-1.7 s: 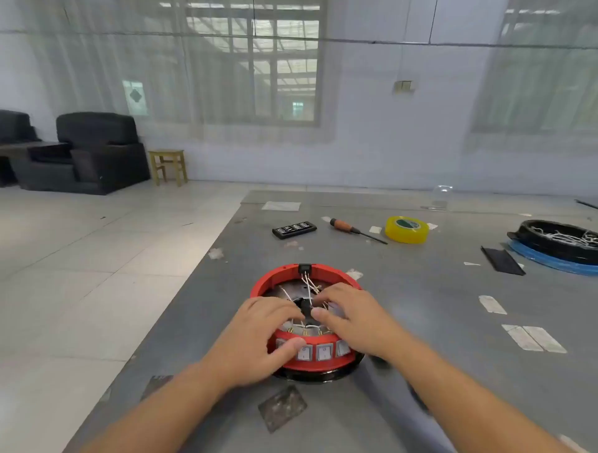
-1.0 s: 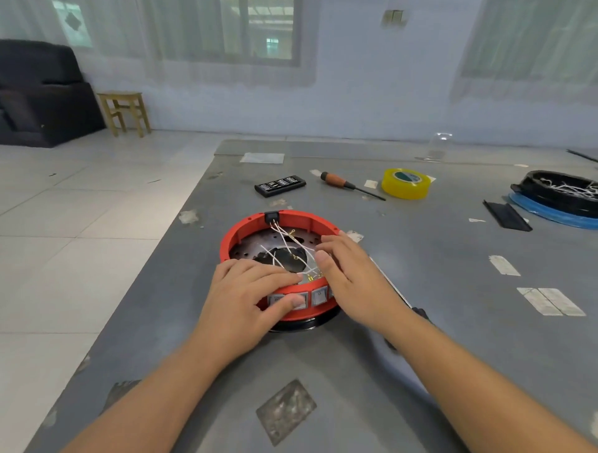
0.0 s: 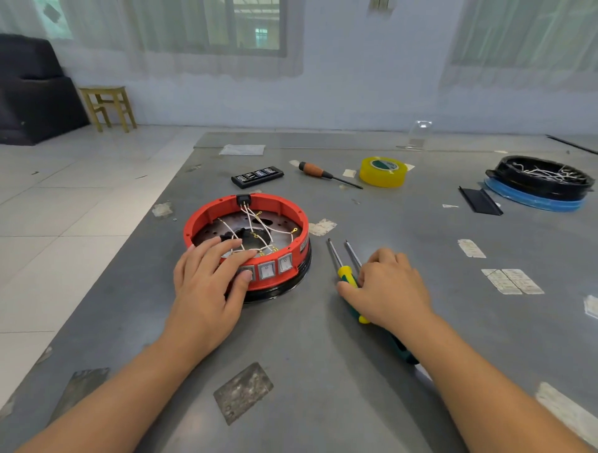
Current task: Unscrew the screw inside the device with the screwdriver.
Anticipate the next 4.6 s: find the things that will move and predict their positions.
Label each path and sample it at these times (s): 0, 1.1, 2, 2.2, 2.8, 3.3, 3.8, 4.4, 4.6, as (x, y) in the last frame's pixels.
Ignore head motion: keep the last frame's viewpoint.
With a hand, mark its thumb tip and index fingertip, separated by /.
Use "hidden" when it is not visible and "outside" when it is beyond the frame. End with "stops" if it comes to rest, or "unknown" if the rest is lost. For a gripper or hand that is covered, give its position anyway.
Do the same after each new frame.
round red and black device: (248, 243) (250, 238) (249, 239) (257, 240) (264, 219) (276, 206) (278, 197) (259, 192) (258, 193)
teal and black screwdriver: (383, 313) (383, 313) (343, 253) (331, 254) (326, 257) (329, 248) (325, 246) (314, 229) (309, 231)
yellow and green screwdriver: (349, 278) (379, 232) stops
left hand: (244, 271)/(249, 254) (266, 264)/(265, 251) (272, 266)/(267, 249) (267, 266)/(266, 249) (275, 267)/(275, 252) (271, 265)/(195, 215) (267, 244)/(251, 234) (258, 246)/(254, 237) (265, 251)/(242, 235)
right hand: (340, 279)/(363, 290) (380, 231)/(395, 218) (341, 230)/(335, 247) (316, 217)/(324, 242) (302, 231)/(314, 249) (313, 235)/(322, 239) (312, 222)/(320, 233) (302, 214)/(309, 222) (301, 211)/(309, 226)

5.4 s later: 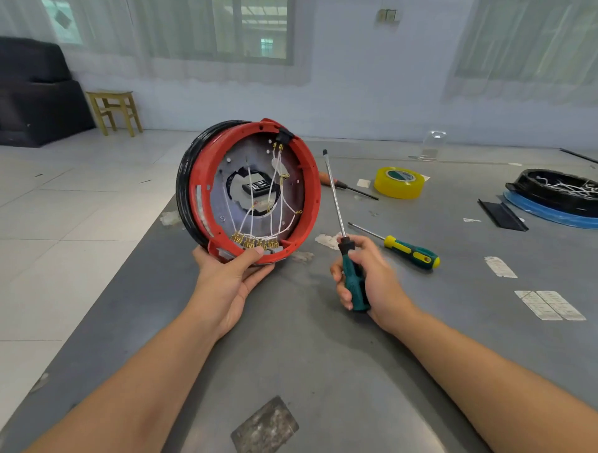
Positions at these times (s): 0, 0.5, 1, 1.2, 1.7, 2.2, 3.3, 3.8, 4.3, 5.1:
round red and black device: (249, 191) (242, 190) (235, 190) (232, 190) (237, 186) (237, 184) (245, 189) (241, 186) (213, 184) (219, 187)
teal and black screwdriver: (346, 243) (332, 242) (350, 253) (345, 262) (345, 262) (343, 267) (341, 262) (339, 267) (328, 268) (335, 264)
left hand: (263, 251)/(230, 238) (257, 250)/(227, 234) (247, 249)/(218, 231) (245, 248)/(216, 232) (247, 249)/(214, 224) (243, 251)/(207, 218) (248, 249)/(204, 211) (247, 246)/(212, 218) (230, 238)/(188, 219) (230, 237)/(197, 223)
right hand: (347, 251)/(336, 243) (343, 247)/(329, 243) (371, 263)/(361, 250) (364, 268)/(358, 257) (361, 270)/(357, 256) (358, 275)/(354, 263) (358, 265)/(352, 260) (354, 274)/(351, 268) (341, 276)/(338, 265) (350, 269)/(344, 261)

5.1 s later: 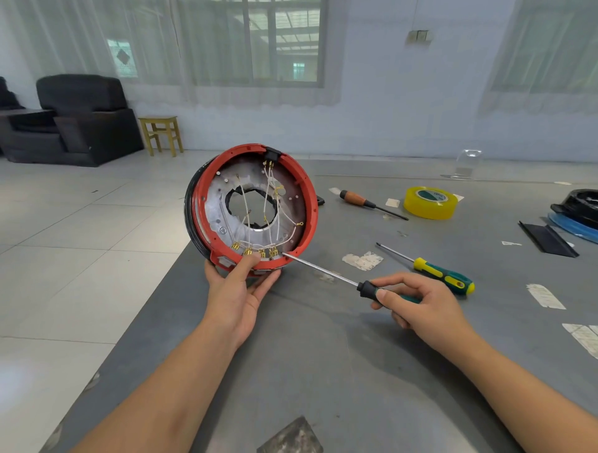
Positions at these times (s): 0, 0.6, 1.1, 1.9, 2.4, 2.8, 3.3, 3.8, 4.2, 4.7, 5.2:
round red and black device: (252, 208) (264, 209) (264, 210) (273, 212) (263, 210) (267, 212) (270, 210) (265, 211) (261, 211) (249, 210) (255, 210)
left hand: (261, 256)/(232, 241) (263, 259)/(244, 241) (264, 260)/(242, 237) (265, 264)/(250, 242) (261, 260)/(249, 249) (262, 260)/(249, 247) (264, 261)/(245, 241) (261, 258)/(245, 242) (259, 257)/(240, 241) (255, 252)/(234, 247) (261, 256)/(234, 247)
right hand: (377, 291)/(371, 283) (389, 291)/(381, 280) (387, 294)/(379, 284) (392, 293)/(384, 281) (383, 293)/(375, 285) (385, 294)/(377, 282) (387, 294)/(380, 282) (383, 298)/(376, 285) (381, 298)/(372, 283) (369, 298)/(359, 285) (378, 295)/(371, 281)

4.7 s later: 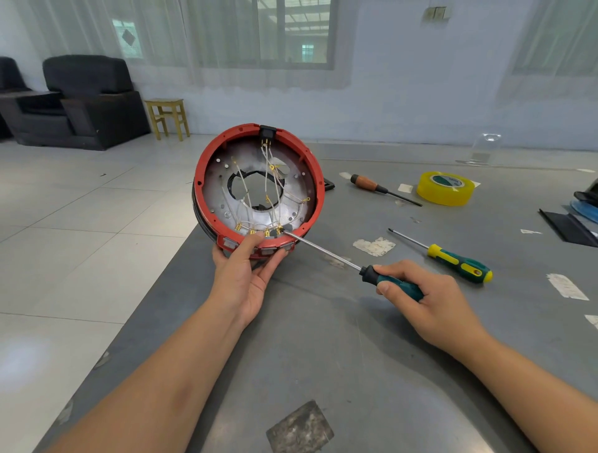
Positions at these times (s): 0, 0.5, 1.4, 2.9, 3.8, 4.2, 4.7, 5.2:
round red and black device: (259, 191) (265, 191) (275, 193) (278, 193) (274, 195) (275, 195) (266, 193) (266, 193)
teal and black screwdriver: (363, 271) (372, 271) (389, 277) (375, 280) (381, 260) (377, 228) (379, 231) (374, 230)
left hand: (265, 234)/(243, 229) (271, 239)/(243, 229) (275, 244)/(253, 225) (279, 245)/(257, 236) (271, 253)/(264, 247) (272, 250)/(254, 242) (265, 247)/(251, 240) (266, 248)/(250, 242)
right hand: (384, 283)/(373, 270) (393, 281)/(386, 267) (409, 285)/(401, 275) (392, 284)/(383, 278) (416, 270)/(410, 241) (419, 198)/(437, 185) (396, 217)/(436, 199) (391, 215)/(430, 195)

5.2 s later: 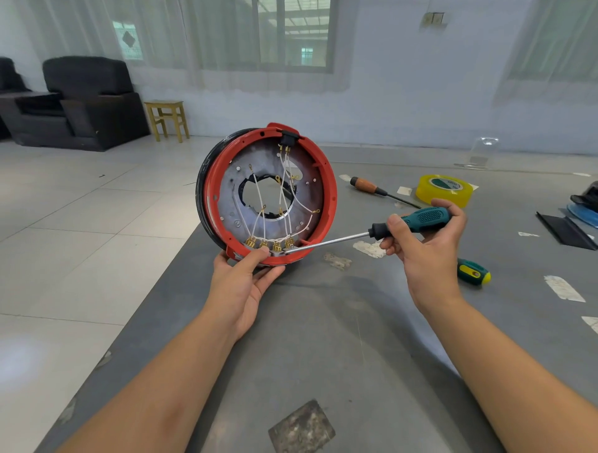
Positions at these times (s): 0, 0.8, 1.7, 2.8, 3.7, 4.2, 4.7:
round red and black device: (267, 194) (264, 194) (260, 194) (259, 193) (266, 193) (262, 193) (255, 192)
teal and black screwdriver: (374, 232) (370, 233) (370, 238) (373, 234) (369, 273) (364, 280) (355, 278)
right hand: (391, 217)/(430, 198) (388, 213)/(427, 202) (385, 233)/(425, 215) (389, 218)/(430, 205) (394, 288)/(380, 266) (384, 297)/(365, 269) (371, 295)/(354, 271)

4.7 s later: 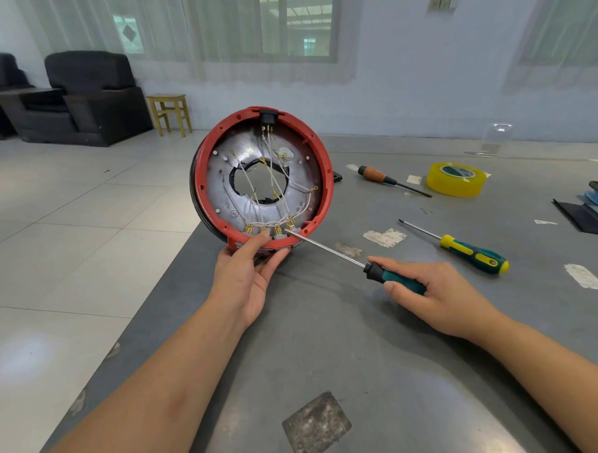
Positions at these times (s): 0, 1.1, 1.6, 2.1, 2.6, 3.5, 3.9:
round red and black device: (263, 180) (256, 179) (253, 180) (236, 180) (224, 182) (272, 183) (283, 182)
teal and black screwdriver: (367, 267) (371, 269) (368, 271) (355, 271) (339, 270) (377, 266) (379, 272)
left hand: (271, 235)/(260, 234) (273, 237)/(243, 232) (271, 236)/(243, 232) (263, 231)/(242, 233) (264, 229)/(250, 233) (271, 229)/(265, 231) (271, 233)/(269, 232)
right hand: (385, 285)/(366, 260) (392, 287)/(371, 257) (387, 287)/(369, 258) (372, 292)/(356, 257) (352, 293)/(340, 259) (396, 282)/(384, 272) (401, 287)/(388, 277)

